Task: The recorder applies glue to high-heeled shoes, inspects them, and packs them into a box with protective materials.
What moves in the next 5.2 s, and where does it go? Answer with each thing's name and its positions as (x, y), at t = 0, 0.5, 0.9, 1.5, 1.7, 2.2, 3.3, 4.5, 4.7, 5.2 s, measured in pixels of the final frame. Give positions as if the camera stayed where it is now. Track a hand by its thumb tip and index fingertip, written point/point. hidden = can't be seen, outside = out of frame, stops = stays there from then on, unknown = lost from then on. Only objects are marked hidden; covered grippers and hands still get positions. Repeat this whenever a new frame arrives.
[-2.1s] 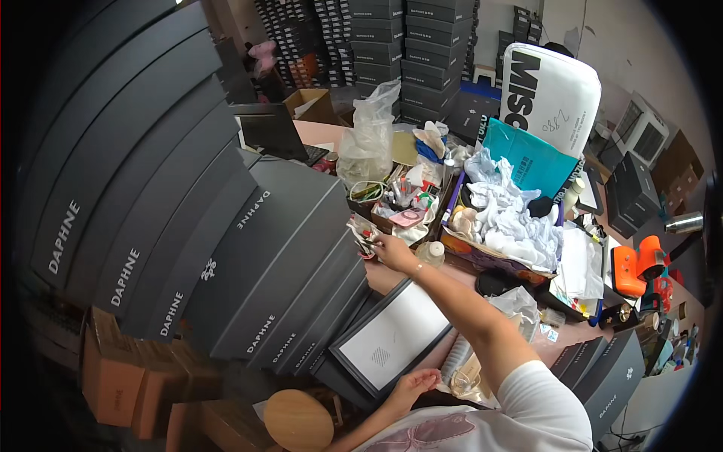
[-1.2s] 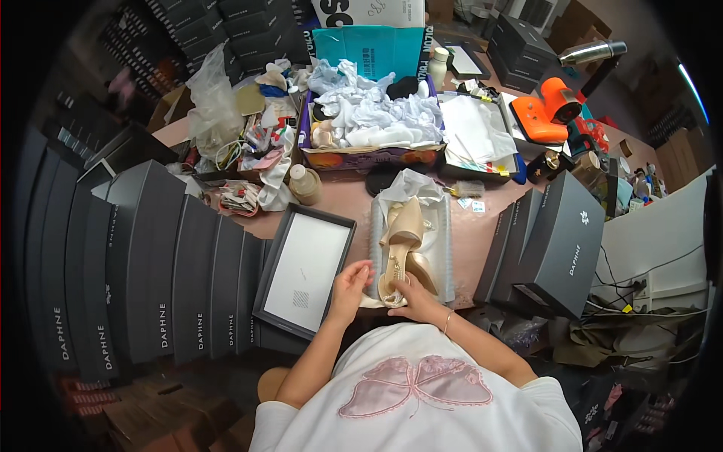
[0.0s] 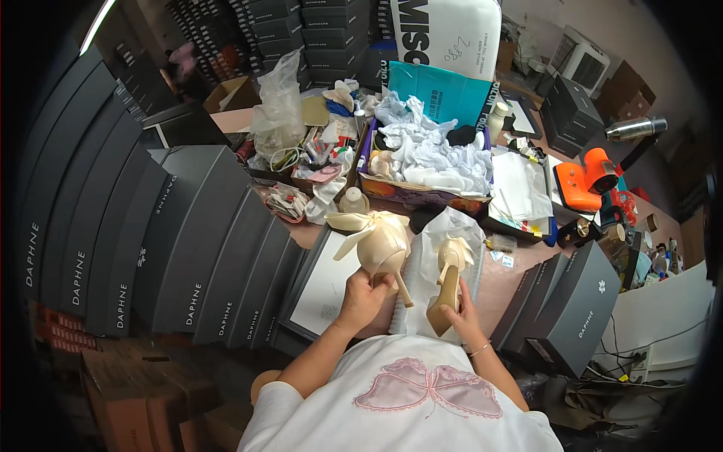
cream satin high-heeled shoe with bow: (382, 249) (404, 263) (400, 264) (413, 255) (405, 255) (405, 262) (331, 335) (368, 327) (362, 315) (377, 320)
cream satin high-heeled shoe with bow: (450, 280) (458, 273) (451, 277) (463, 266) (452, 272) (448, 305) stops
silver and red glue tube: hidden hidden hidden hidden hidden hidden (347, 96) (495, 271) (547, 268) (501, 332)
small white glue cap: hidden hidden hidden hidden hidden hidden hidden (446, 286) (415, 265) (387, 266)
left hand: (390, 275)/(388, 269) (423, 295)/(423, 270) (413, 299)/(418, 275) (413, 285)/(416, 270) (400, 280)/(386, 272) (406, 288)/(400, 275) (339, 274)/(374, 270) (443, 280)/(439, 301) (412, 260)/(416, 281) (380, 257)/(383, 282)
right hand: (443, 308)/(458, 280) (443, 323)/(453, 302) (443, 325)/(456, 317) (453, 314)/(467, 296) (451, 314)/(462, 291) (422, 310)/(412, 312) (360, 123)/(360, 120) (489, 268)/(484, 262) (553, 265)/(534, 256) (477, 352)/(483, 319)

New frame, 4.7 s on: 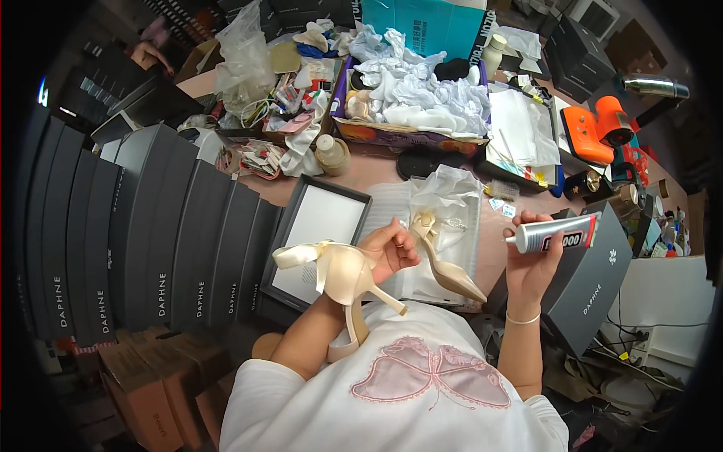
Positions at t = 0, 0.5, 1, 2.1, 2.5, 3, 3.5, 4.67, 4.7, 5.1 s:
cream satin high-heeled shoe with bow: (345, 278) (354, 286) (359, 278) (362, 278) (361, 279) (361, 279) (360, 278) (352, 270) (352, 270) (358, 259)
silver and red glue tube: (554, 235) (492, 314) (474, 330) (471, 330) (469, 332) (475, 327) (472, 329) (454, 284) stops
small white glue cap: (395, 223) (360, 228) (365, 218) (369, 220) (369, 221) (369, 222) (369, 221) (356, 216) (356, 216) hidden
left hand: (392, 217)/(397, 242) (352, 217)/(355, 248) (357, 208)/(360, 237) (360, 210)/(364, 239) unknown
right hand: (561, 232)/(539, 218) (462, 337)/(473, 295) (436, 345)/(457, 312) (436, 339)/(456, 312) (433, 343)/(452, 316) (437, 333)/(457, 312) (435, 338)/(454, 313) (472, 272)/(446, 278) (467, 273)/(442, 282) (471, 277)/(441, 284)

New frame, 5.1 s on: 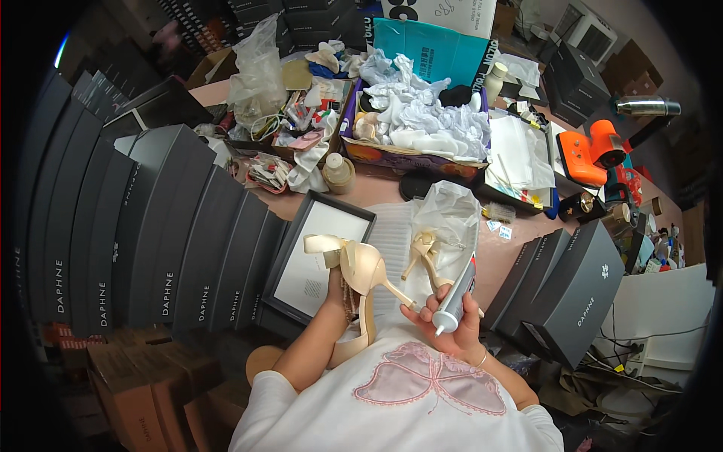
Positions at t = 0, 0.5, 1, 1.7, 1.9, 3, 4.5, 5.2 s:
cream satin high-heeled shoe with bow: (360, 273) (371, 260) (403, 217) (438, 252) stops
silver and red glue tube: (455, 297) (448, 285) (504, 257) (465, 319) (462, 319) (459, 318) hidden (460, 317)
left hand: (348, 248)/(362, 248) (360, 289)/(368, 279) (399, 224)/(408, 215) (444, 289)/(450, 269) (444, 288)/(449, 269) (445, 287)/(450, 267) (443, 289)/(450, 273) (443, 288)/(449, 273)
right hand: (470, 290)/(442, 296) (462, 284)/(430, 286) (511, 266)/(483, 248) (423, 333)/(443, 300) (419, 332)/(441, 301) (417, 327)/(438, 299) unknown

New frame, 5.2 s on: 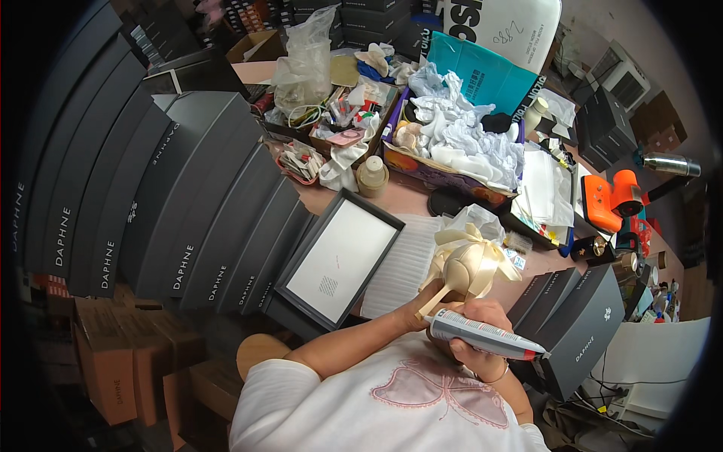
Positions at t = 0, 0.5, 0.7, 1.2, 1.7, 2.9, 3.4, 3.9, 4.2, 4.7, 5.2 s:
cream satin high-heeled shoe with bow: (467, 270) (467, 269) (466, 267) (438, 243) (428, 243) (441, 249) stops
silver and red glue tube: (483, 336) (483, 331) (482, 330) (538, 312) (512, 326) (499, 328) (497, 330) (506, 329) stops
left hand: (464, 306)/(470, 293) (462, 306)/(468, 287) (461, 307)/(468, 285) (451, 263)/(455, 266) (419, 273)/(417, 261) (425, 278)/(421, 267) stops
right hand: (443, 341)/(466, 315) (441, 338)/(466, 308) (438, 338)/(464, 306) (530, 326)/(521, 294) (477, 321)/(499, 303) (461, 326)/(483, 306) (461, 329)/(481, 310) (469, 327)/(490, 308) stops

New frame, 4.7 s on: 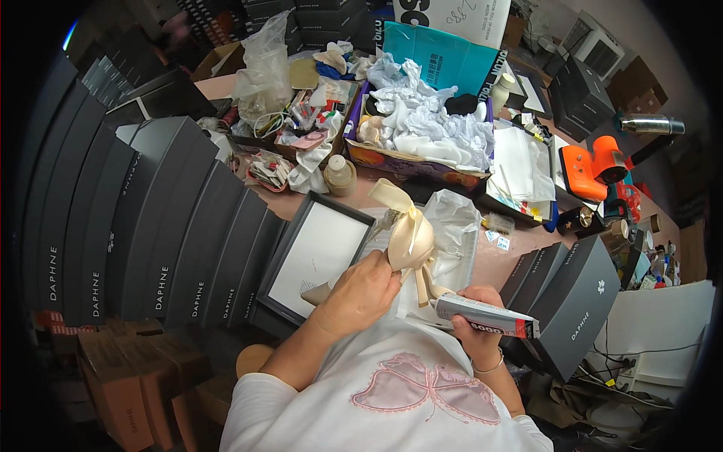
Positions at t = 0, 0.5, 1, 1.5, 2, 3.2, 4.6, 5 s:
cream satin high-heeled shoe with bow: (409, 242) (410, 243) (410, 243) (408, 244) (396, 236) (411, 243) (437, 241) (436, 241)
silver and red glue tube: (485, 316) (488, 318) (480, 318) (483, 318) (512, 287) (493, 282) (467, 295) (466, 295)
left hand: (396, 275)/(391, 264) (396, 275)/(393, 261) (397, 277)/(396, 260) (395, 277)/(392, 264) (395, 273)/(401, 263) (399, 243)/(422, 245) (419, 276)/(435, 253) (421, 276)/(437, 254)
right hand: (447, 316)/(466, 297) (449, 317)/(469, 298) (442, 319)/(463, 298) (445, 318)/(463, 300) (508, 289)/(498, 274) (471, 299)/(474, 260) (412, 311)/(436, 273) (410, 309)/(433, 274)

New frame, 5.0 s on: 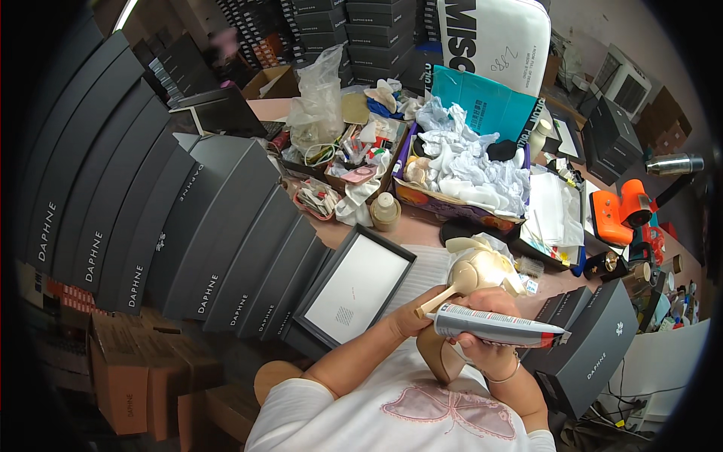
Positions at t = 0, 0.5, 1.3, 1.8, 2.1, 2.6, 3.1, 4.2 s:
cream satin high-heeled shoe with bow: (472, 280) (471, 278) (472, 277) (450, 263) (421, 249) (428, 259) stops
silver and red glue tube: (497, 328) (501, 325) (497, 323) (526, 314) (536, 333) (522, 329) (519, 325) (544, 316)
left hand: (456, 311)/(472, 293) (452, 299)/(467, 290) (459, 313)/(474, 294) (448, 280)/(461, 275) (429, 278)/(432, 269) (431, 294)/(434, 271) (433, 294)/(434, 281) (431, 293)/(431, 281)
right hand: (448, 337)/(471, 308) (452, 339)/(475, 306) (451, 333)/(469, 310) (497, 331)/(505, 297) (504, 335)/(522, 311) (487, 324)/(508, 308) (485, 321)/(505, 305) (520, 316)/(530, 299)

